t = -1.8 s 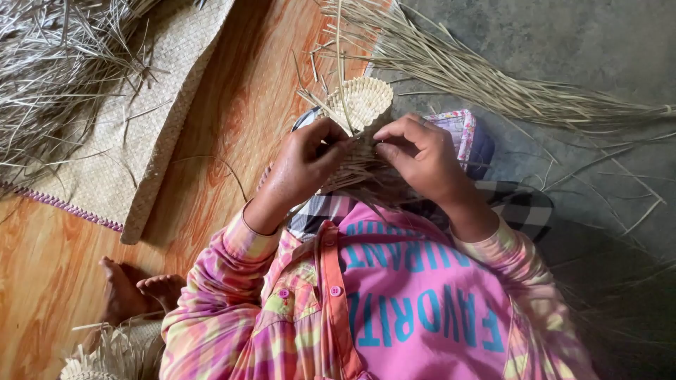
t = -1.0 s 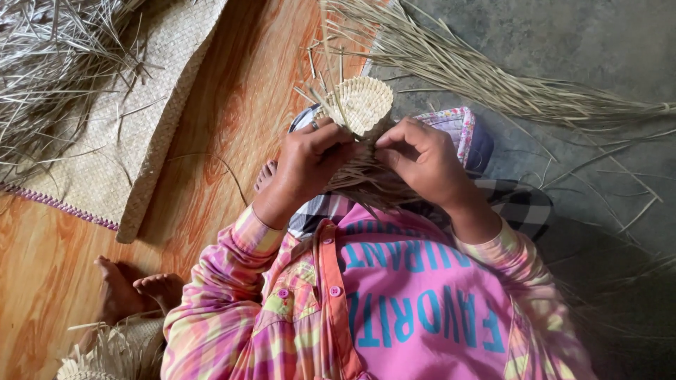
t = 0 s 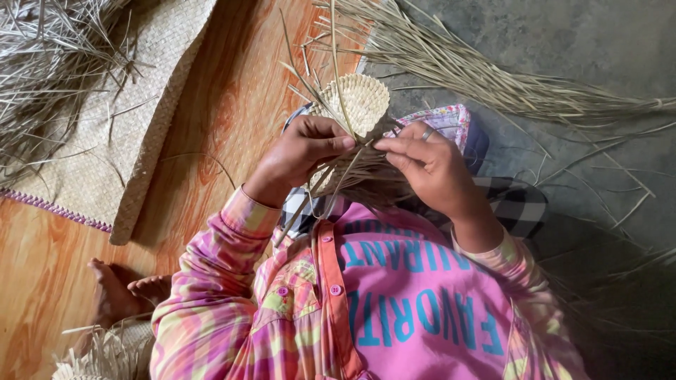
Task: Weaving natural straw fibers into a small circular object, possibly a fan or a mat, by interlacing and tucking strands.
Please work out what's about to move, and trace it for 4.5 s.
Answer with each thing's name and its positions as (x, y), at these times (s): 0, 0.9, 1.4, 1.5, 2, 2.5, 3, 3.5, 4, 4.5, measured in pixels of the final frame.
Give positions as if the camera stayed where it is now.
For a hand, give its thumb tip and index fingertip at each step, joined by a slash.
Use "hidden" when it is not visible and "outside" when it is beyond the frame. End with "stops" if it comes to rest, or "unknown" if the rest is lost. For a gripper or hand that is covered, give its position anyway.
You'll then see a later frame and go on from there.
partly woven straw basket: (353, 130) (346, 128) (347, 125) (344, 123) (345, 125) (346, 119) (338, 115) (336, 122) stops
left hand: (353, 143)/(351, 146) (329, 135)/(332, 136) (347, 134)/(346, 148) (359, 159)/(347, 155) (351, 152)/(340, 150) (354, 136)/(344, 123) (341, 127)/(337, 128) (347, 151)/(345, 145) (345, 130)/(342, 126) (350, 130)/(353, 125)
right hand: (388, 154)/(377, 146) (519, 127)/(524, 93) (380, 148)/(379, 136) (367, 149)/(380, 138) (360, 147)/(375, 150) (354, 107)/(356, 98) (356, 141)/(350, 135) (325, 188)/(312, 187) (343, 153)/(355, 150) (352, 112)/(350, 112)

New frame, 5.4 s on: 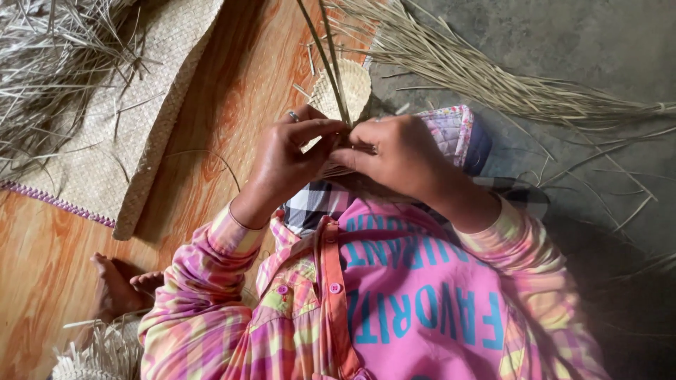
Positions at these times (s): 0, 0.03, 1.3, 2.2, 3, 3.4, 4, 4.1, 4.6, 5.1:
left hand: (336, 138)/(346, 129) (336, 139)/(345, 130) (345, 165)/(344, 163) (330, 165)/(333, 156) (340, 169)/(343, 153) (348, 155)/(346, 149) (349, 154)/(347, 149) (348, 153)/(344, 148) (351, 148)/(341, 150) (356, 155)/(351, 148)
right hand: (336, 156)/(355, 151) (341, 153)/(355, 149) (389, 174)/(382, 172) (368, 139)/(362, 143) (366, 136)/(368, 143) (374, 137)/(365, 143) (362, 143)/(356, 140) (363, 139)/(360, 145) (365, 137)/(364, 145) (369, 140)/(363, 143)

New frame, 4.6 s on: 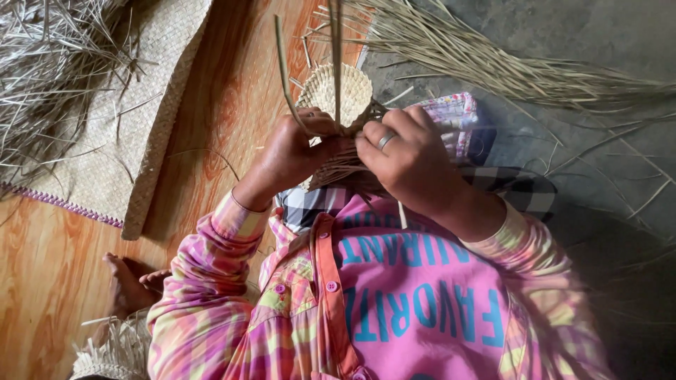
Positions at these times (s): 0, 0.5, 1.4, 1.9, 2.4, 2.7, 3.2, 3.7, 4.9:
partly woven straw basket: (343, 125) (341, 124) (341, 124) (341, 124) (343, 119) (344, 132) (341, 136) (343, 137) (332, 145)
left hand: (346, 144)/(336, 145) (352, 151)/(347, 143) (346, 154)/(345, 139) (342, 151)/(340, 139) (346, 141)/(338, 141) (344, 145)/(342, 148) (342, 146)/(340, 149) (343, 135)/(343, 130) (320, 156)/(312, 141)
right hand: (359, 132)/(359, 140) (365, 135)/(358, 138) (369, 139)/(364, 132) (379, 133)/(362, 135) (368, 135)/(353, 127) (380, 138)/(357, 140) (367, 147)/(356, 145) (362, 137)/(355, 134) (360, 162)/(351, 155)

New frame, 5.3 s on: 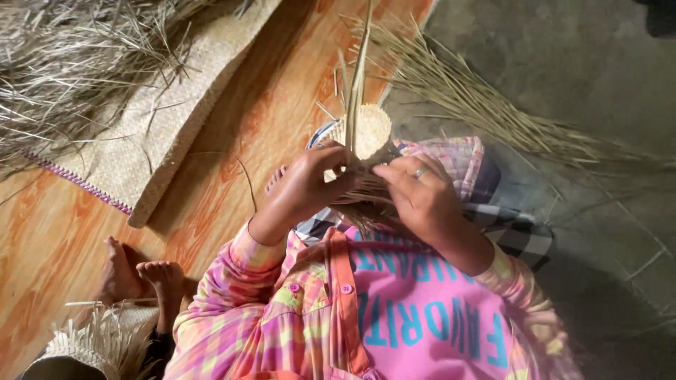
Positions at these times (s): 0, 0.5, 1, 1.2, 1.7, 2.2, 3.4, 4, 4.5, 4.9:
left hand: (358, 184)/(352, 174) (360, 180)/(352, 176) (355, 175)/(347, 173) (355, 174)/(351, 165) (355, 172)/(353, 149) (377, 139)/(387, 127) (355, 170)/(355, 162) (357, 165)/(357, 160) (356, 157)/(361, 153) (354, 168)/(356, 162)
right hand: (383, 173)/(371, 170) (383, 170)/(372, 168) (380, 171)/(367, 162) (377, 171)/(374, 171) (379, 164)/(378, 160) (378, 161)/(375, 159) (380, 164)/(381, 163) (388, 163)/(392, 155) (388, 161)/(391, 155) (387, 168)/(392, 162)

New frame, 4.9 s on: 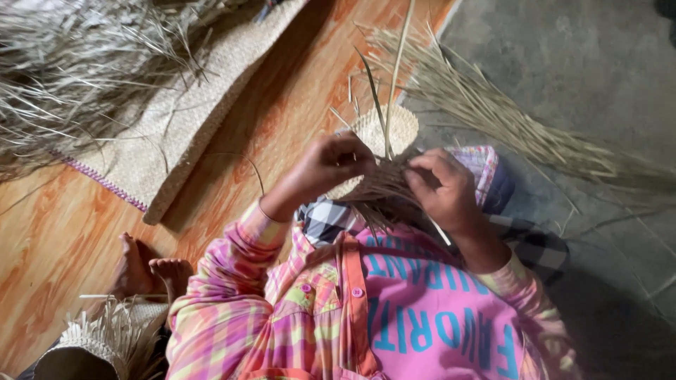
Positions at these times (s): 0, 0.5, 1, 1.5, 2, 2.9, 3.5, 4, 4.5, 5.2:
left hand: (372, 171)/(374, 165) (371, 167)/(375, 167) (378, 165)/(377, 163) (381, 177)/(380, 169) (377, 166)/(384, 137) (386, 187)/(385, 177) (385, 178)/(367, 168) (382, 178)/(369, 167) (385, 181)/(378, 167) (381, 172)/(370, 170)
right hand: (404, 172)/(410, 166) (399, 179)/(404, 173) (402, 174)/(405, 170) (404, 181)/(406, 177) (412, 171)/(409, 168) (403, 177)/(398, 173) (399, 173)/(394, 171) (404, 180)/(393, 172) (404, 176)/(389, 168) (420, 194)/(403, 179)

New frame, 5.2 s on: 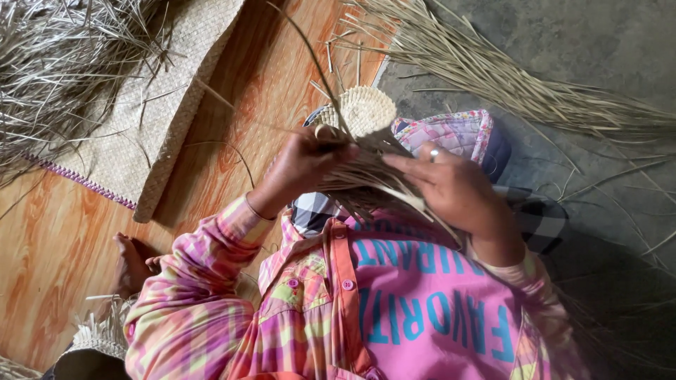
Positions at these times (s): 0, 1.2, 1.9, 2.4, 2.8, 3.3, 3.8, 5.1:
left hand: (362, 156)/(352, 154) (344, 154)/(337, 139) (338, 142)/(340, 135) (349, 144)/(335, 127) (342, 138)/(343, 133) (344, 152)/(353, 156) (354, 163)/(356, 157) (362, 171)/(359, 167)
right hand: (405, 177)/(386, 162) (462, 168)/(445, 152) (556, 121)/(540, 101) (389, 142)/(390, 135) (378, 140)/(382, 124) (367, 116)/(365, 114) (375, 99)/(378, 98) (362, 133)/(374, 134)

